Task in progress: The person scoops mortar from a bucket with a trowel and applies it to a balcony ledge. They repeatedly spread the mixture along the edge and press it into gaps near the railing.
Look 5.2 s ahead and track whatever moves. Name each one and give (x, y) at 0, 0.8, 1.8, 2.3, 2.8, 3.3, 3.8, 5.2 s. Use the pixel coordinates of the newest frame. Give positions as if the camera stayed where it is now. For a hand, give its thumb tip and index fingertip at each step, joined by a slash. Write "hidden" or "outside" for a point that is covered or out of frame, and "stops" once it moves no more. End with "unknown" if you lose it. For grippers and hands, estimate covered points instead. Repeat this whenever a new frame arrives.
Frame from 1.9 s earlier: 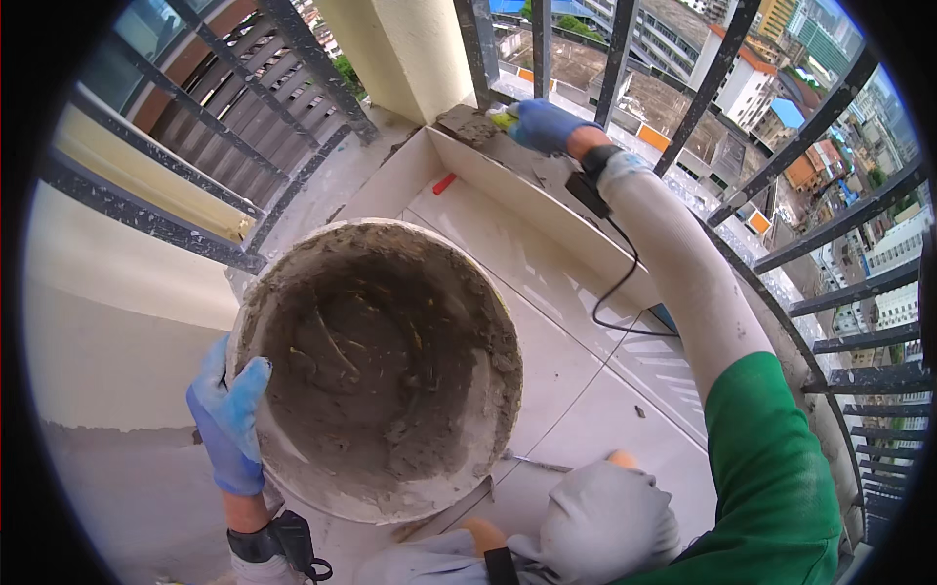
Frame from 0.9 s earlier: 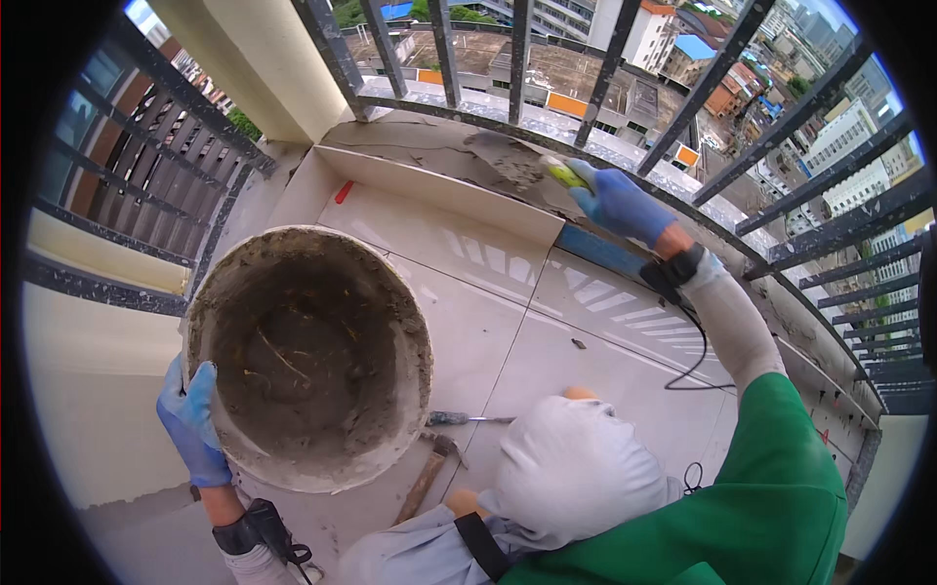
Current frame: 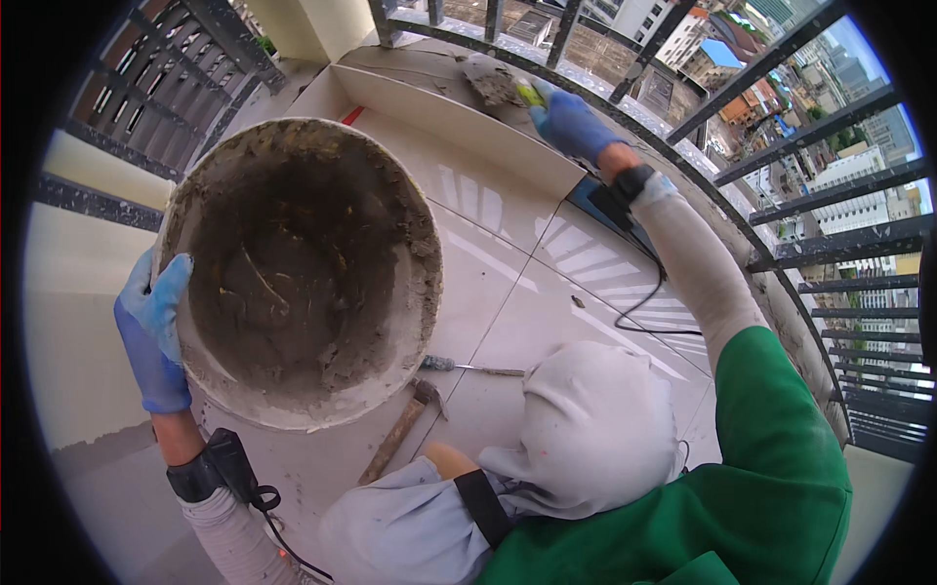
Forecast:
mortar-caked plastic bucket: (299, 273) (298, 274) (297, 281) (309, 277) (302, 316) (310, 291) (295, 304) (305, 313)
trowel with yellow-green handle: (512, 89) (421, 73) (546, 127) (675, 196) (684, 246) (793, 228) (659, 220) (403, 240)
left hand: (180, 256)/(182, 239) (177, 286)/(178, 264) (177, 277)/(182, 255) (180, 269)/(183, 248) (240, 267)/(220, 256) (189, 284)/(188, 266) (209, 287)/(192, 278) (216, 272)/(203, 254)
right hand: (537, 105)/(536, 83) (406, 68)/(406, 83) (532, 131)/(525, 144) (658, 185)/(649, 196) (702, 294)/(700, 299) (757, 294)/(770, 283) (676, 277)/(679, 272) (493, 241)/(467, 216)

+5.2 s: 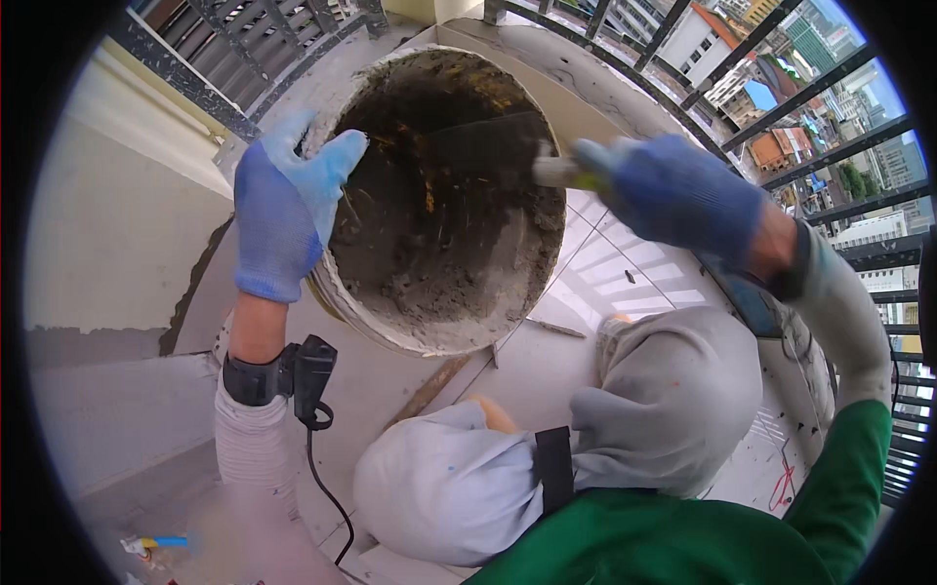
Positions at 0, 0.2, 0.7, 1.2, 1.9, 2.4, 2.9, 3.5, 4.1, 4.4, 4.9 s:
mortar-caked plastic bucket: (433, 202) (442, 210) (408, 213) (422, 195) (406, 182) (380, 184) (377, 178) (404, 186) (376, 192) stops
trowel with yellow-green handle: (534, 167) (451, 180) (420, 284) (557, 213) (762, 265) (708, 261) (765, 293) (768, 301) (777, 307) stops
left hand: (360, 133)/(332, 123) (387, 137)/(350, 122) (309, 173)/(288, 150) (306, 126)/(310, 115) (276, 134)/(285, 130) (264, 156)/(269, 153) (259, 140)/(270, 139) (273, 153)/(279, 151) (243, 174)/(252, 169) (237, 184)/(246, 175) (231, 186)/(241, 181)
right hand: (613, 185)/(595, 161) (487, 190)/(475, 186) (508, 308)/(492, 297) (625, 289)/(587, 262) (769, 313)/(749, 297) (725, 316)/(704, 300) (764, 340)/(776, 312) (771, 352)/(779, 323) (775, 363)/(786, 332) (778, 351)/(782, 320) (772, 360)/(786, 328)

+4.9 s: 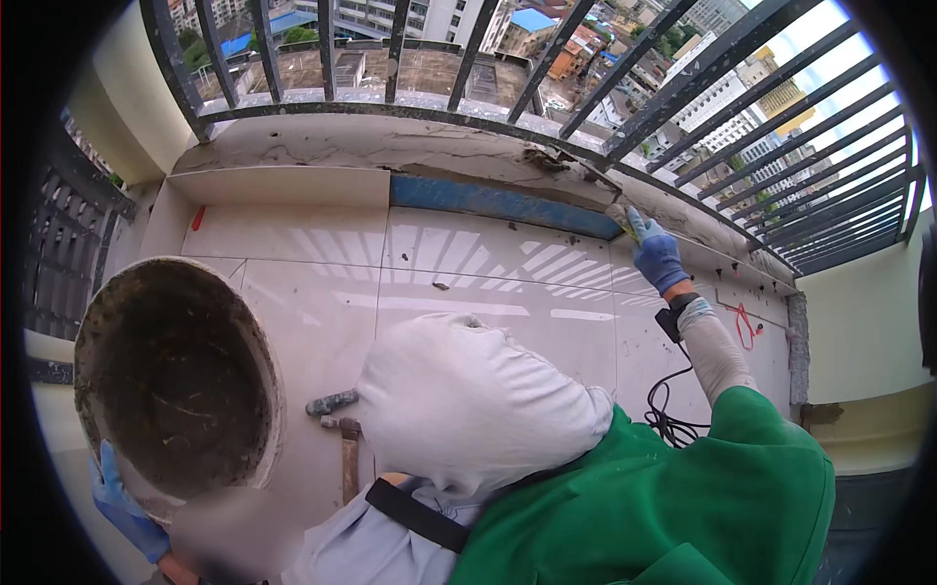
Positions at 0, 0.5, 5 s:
mortar-caked plastic bucket: (180, 383) (185, 384) (204, 392)
trowel with yellow-green handle: (605, 192) (579, 209) (519, 160)
left hand: (102, 448)/(106, 437) (105, 446)/(107, 436) (122, 446)/(124, 428)
right hand: (639, 243)/(630, 206) (611, 244)/(606, 229) (519, 154)/(519, 179)

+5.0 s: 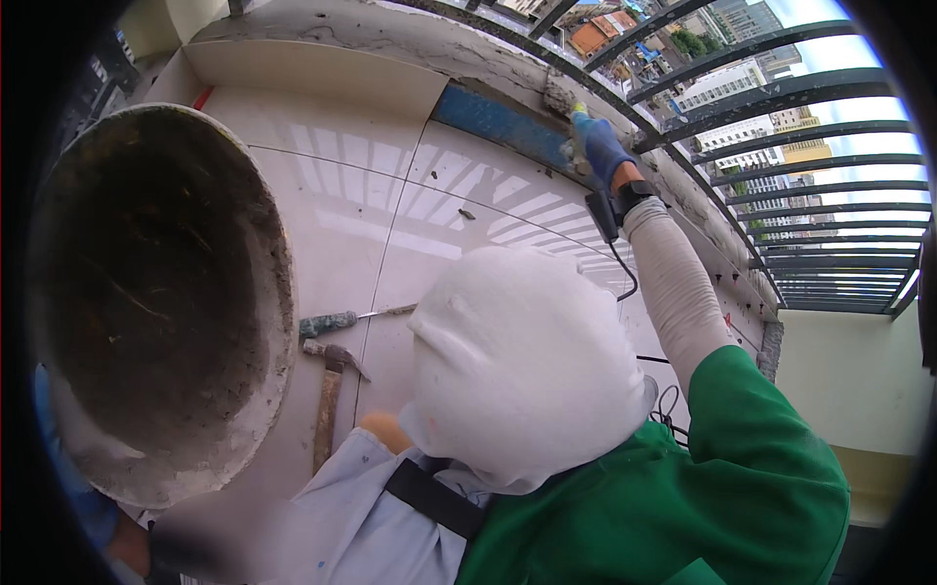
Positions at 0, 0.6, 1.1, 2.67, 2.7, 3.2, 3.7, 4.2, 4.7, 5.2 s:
mortar-caked plastic bucket: (164, 304) (133, 401) (159, 537) (172, 541) (175, 545) (156, 509) (143, 495) (169, 523) (168, 523) (157, 514)
trowel with yellow-green handle: (571, 110) (461, 93) (132, 224) (194, 497) (192, 507) (213, 504) (164, 530) (144, 497) (140, 488) (178, 490)
left hand: (60, 377)/(65, 350) (94, 486)/(76, 459) unknown
right hand: (574, 104)/(565, 129) (534, 151)/(538, 156) (277, 219)/(232, 164) (217, 462)/(216, 463) (208, 467)/(205, 469) (240, 480)/(235, 472) (186, 521)/(180, 518) (162, 481)/(159, 473) (169, 479)/(168, 469) (195, 462)/(195, 454)

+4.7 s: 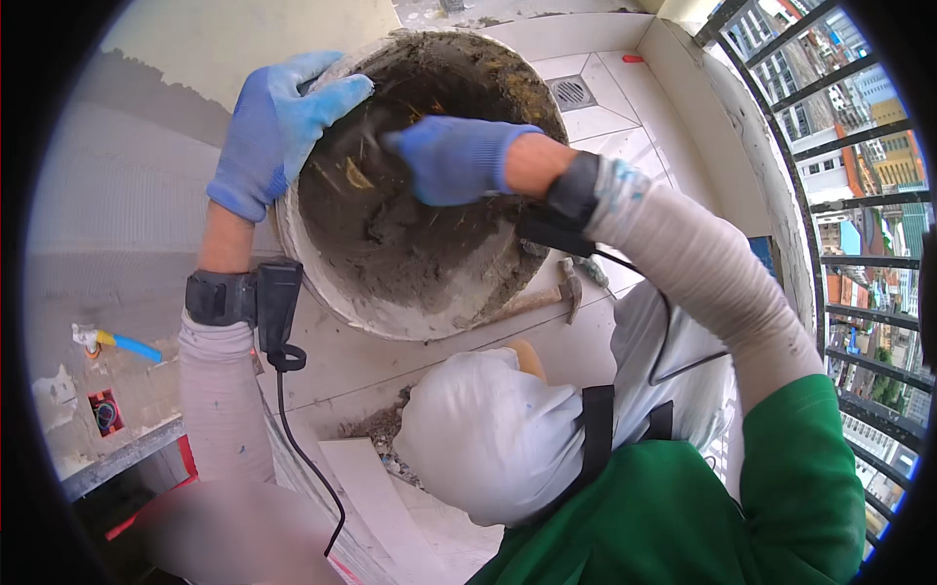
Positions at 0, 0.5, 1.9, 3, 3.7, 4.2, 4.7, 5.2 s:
mortar-caked plastic bucket: (420, 197) (430, 182) (442, 181) (439, 182) (435, 193) (416, 180) (415, 179) (453, 181)
trowel with yellow-green handle: (381, 158) (390, 201) (435, 90) (427, 204) (488, 229) (353, 203) (394, 173) (420, 134)
left hand: (366, 86)/(351, 71) (396, 74)/(378, 62) (407, 55)/(379, 58) (369, 97)/(358, 95) (354, 120)/(329, 109) (306, 116)/(301, 104) (316, 84)/(308, 86) (359, 97)/(352, 97)
right hand: (421, 189)/(420, 186) (441, 212)/(441, 209) (500, 104)/(475, 84) (472, 240)/(459, 234) (562, 239)/(560, 239) (386, 229)/(383, 224) (413, 124)/(407, 117) (426, 154)/(428, 155)

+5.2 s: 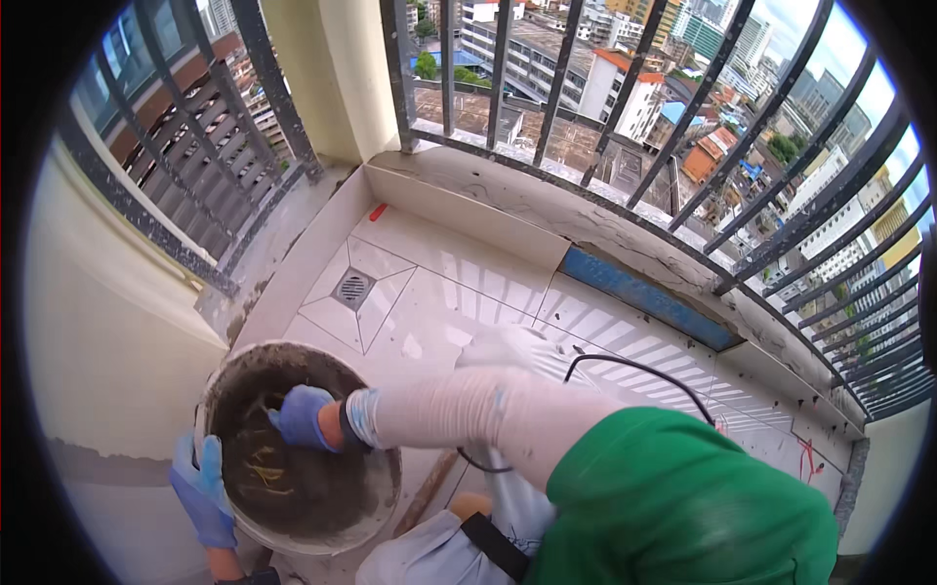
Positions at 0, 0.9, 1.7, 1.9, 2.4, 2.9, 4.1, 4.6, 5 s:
mortar-caked plastic bucket: (299, 450) (267, 431) (257, 439) (254, 430) (256, 423) (271, 435) (232, 427) (232, 436) (237, 437)
trowel with yellow-green handle: (272, 414) (412, 382) (420, 308) (417, 235) (338, 217) (331, 188) (278, 413) (295, 448) (313, 479)
left hand: (211, 442)/(210, 438) (177, 422)/(182, 432) (177, 446)/(177, 444) (193, 446)/(187, 442) (218, 453)/(204, 450) (229, 483)/(213, 482) (214, 469)/(205, 478) (216, 472)/(204, 478) (205, 482)/(200, 490)
right hand: (286, 426)/(290, 423) (472, 361)/(456, 357) (450, 319)/(463, 324) (442, 264)/(452, 266) (341, 218)/(360, 247) (330, 187)/(333, 203) (298, 416)/(300, 415) (332, 438)/(336, 440) (328, 445)/(330, 453)

